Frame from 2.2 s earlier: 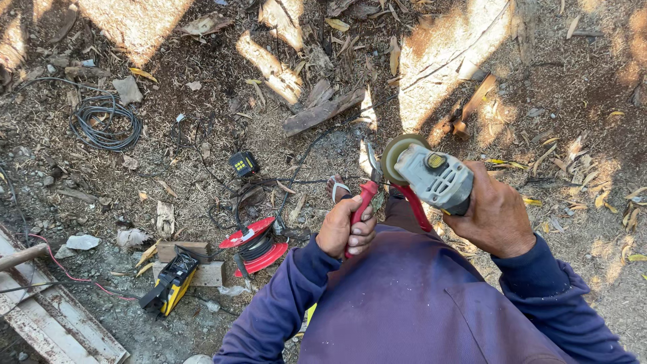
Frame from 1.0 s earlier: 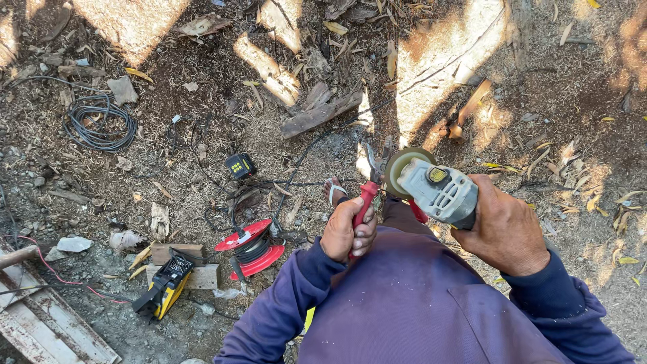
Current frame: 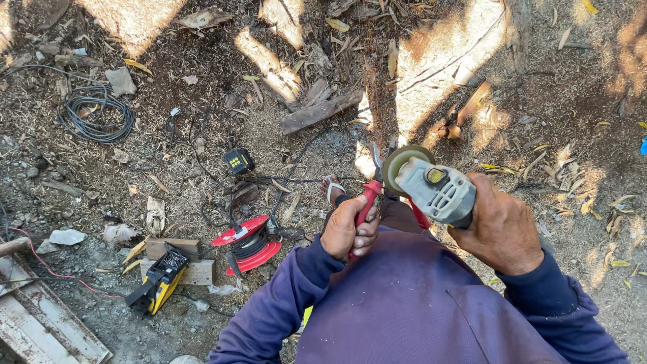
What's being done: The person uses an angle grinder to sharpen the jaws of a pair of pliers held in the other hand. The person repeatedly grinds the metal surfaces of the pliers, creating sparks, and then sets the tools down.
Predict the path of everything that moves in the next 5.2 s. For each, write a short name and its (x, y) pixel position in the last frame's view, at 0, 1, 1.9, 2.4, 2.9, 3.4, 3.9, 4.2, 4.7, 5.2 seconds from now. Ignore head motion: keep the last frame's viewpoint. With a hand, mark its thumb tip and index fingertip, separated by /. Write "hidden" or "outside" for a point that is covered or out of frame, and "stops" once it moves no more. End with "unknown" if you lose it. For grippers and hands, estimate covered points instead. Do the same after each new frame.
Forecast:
grey angle grinder: (435, 189) (444, 180) (445, 183) (446, 186) (445, 187) (444, 190) (440, 190) (444, 188) (475, 187) (442, 189)
red-handled pliers: (375, 184) (377, 186) (380, 183) (381, 181) (379, 181) (379, 183) (378, 184) (378, 183) (371, 172) (379, 171)
left hand: (363, 196)/(367, 217) (365, 198)/(368, 217) (368, 197)/(373, 218) (369, 195)/(374, 216) (367, 195)/(372, 216) (367, 197)/(371, 218) (368, 196)/(371, 217) (369, 198)/(371, 218) (355, 218)/(350, 206) (362, 213)/(360, 196)
right hand: (449, 219)/(466, 179) (454, 215)/(472, 172) (446, 220)/(467, 175) (450, 223)/(468, 179) (449, 225)/(467, 184) (450, 230)/(467, 183) (447, 230)/(464, 184) (449, 229)/(466, 183) (482, 224)/(500, 185) (468, 222)/(472, 178)

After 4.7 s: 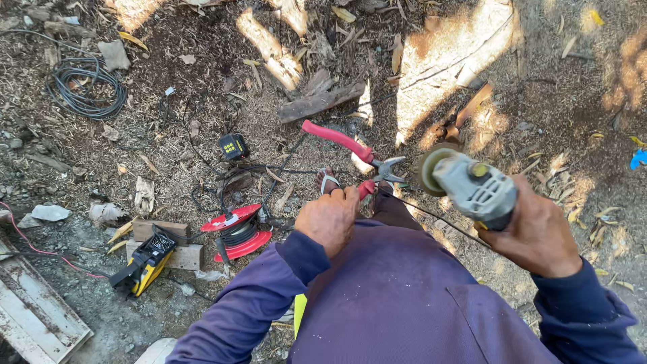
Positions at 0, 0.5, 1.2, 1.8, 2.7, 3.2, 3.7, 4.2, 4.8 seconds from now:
grey angle grinder: (473, 187) (440, 187) (437, 180) (434, 183) (435, 182) (438, 182) (440, 179) (431, 187) (428, 185)
left hand: (350, 211)/(346, 198) (358, 206)/(357, 189) (356, 206)/(355, 190) (358, 207)/(357, 192) (358, 207)/(358, 190) stops
right hand: (477, 224)/(498, 187) (463, 221)/(471, 178) (457, 216)/(467, 175) (456, 216)/(467, 176) (455, 217)/(465, 175) (458, 217)/(468, 174) (458, 214)/(471, 176) (458, 220)/(464, 178) (454, 218)/(462, 177)

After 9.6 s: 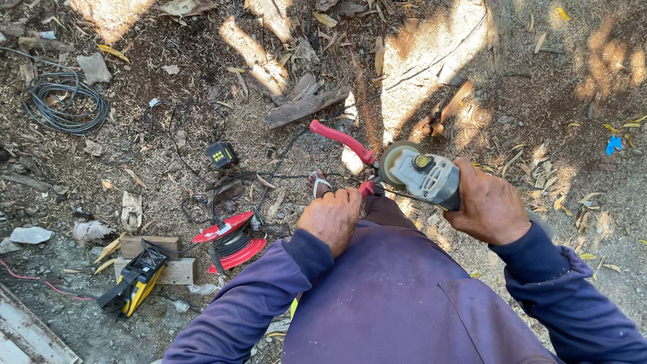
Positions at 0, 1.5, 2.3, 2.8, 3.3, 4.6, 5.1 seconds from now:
grey angle grinder: (423, 175) (418, 176) (428, 168) (433, 180) (427, 181) (433, 175) (476, 177)
red-handled pliers: (367, 164) (361, 157) (362, 160) (359, 157) (362, 156) (366, 160) (324, 180)
left hand: (349, 210)/(348, 194) (346, 204)/(343, 190) (350, 205)/(344, 199) (342, 200)/(340, 194) (343, 202)/(341, 186) (346, 206)/(345, 188) (335, 205)/(325, 204)
right hand: (449, 208)/(455, 168) (444, 210)/(449, 170) (450, 203)/(460, 160) (455, 212)/(462, 171) (450, 217)/(457, 174) (453, 211)/(464, 172) (465, 179)/(470, 158)

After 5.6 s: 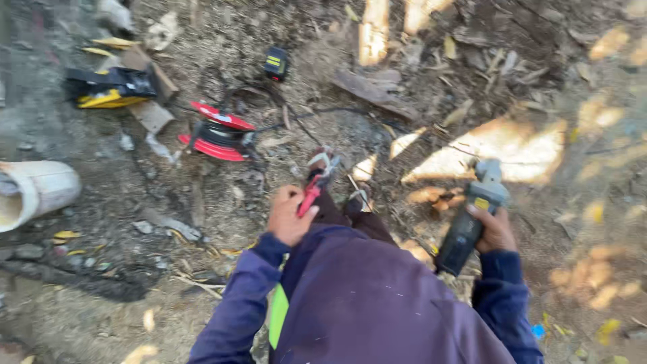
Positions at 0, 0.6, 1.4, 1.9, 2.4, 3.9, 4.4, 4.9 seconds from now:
grey angle grinder: (473, 217) (480, 193) (416, 75) (403, 74) hidden hidden (401, 75) (401, 75)
red-handled pliers: (317, 184) (328, 177) (330, 85) (315, 68) (278, 98) (226, 130) (238, 134) (291, 122)
black power cord: (298, 121) (298, 121) (298, 121) (298, 121) (298, 121) (255, 91) (318, 72) (321, 87)
left hand: (318, 209)/(311, 197) (325, 202)/(332, 179) (339, 91)/(338, 89) (325, 85)/(323, 85) (287, 107)/(286, 106) (233, 115)/(231, 119) (243, 120)/(245, 126) (307, 122)/(304, 129)
right hand: (467, 200)/(468, 185) (480, 189)/(453, 164) (399, 58)/(397, 60) (385, 62)/(386, 67) unknown

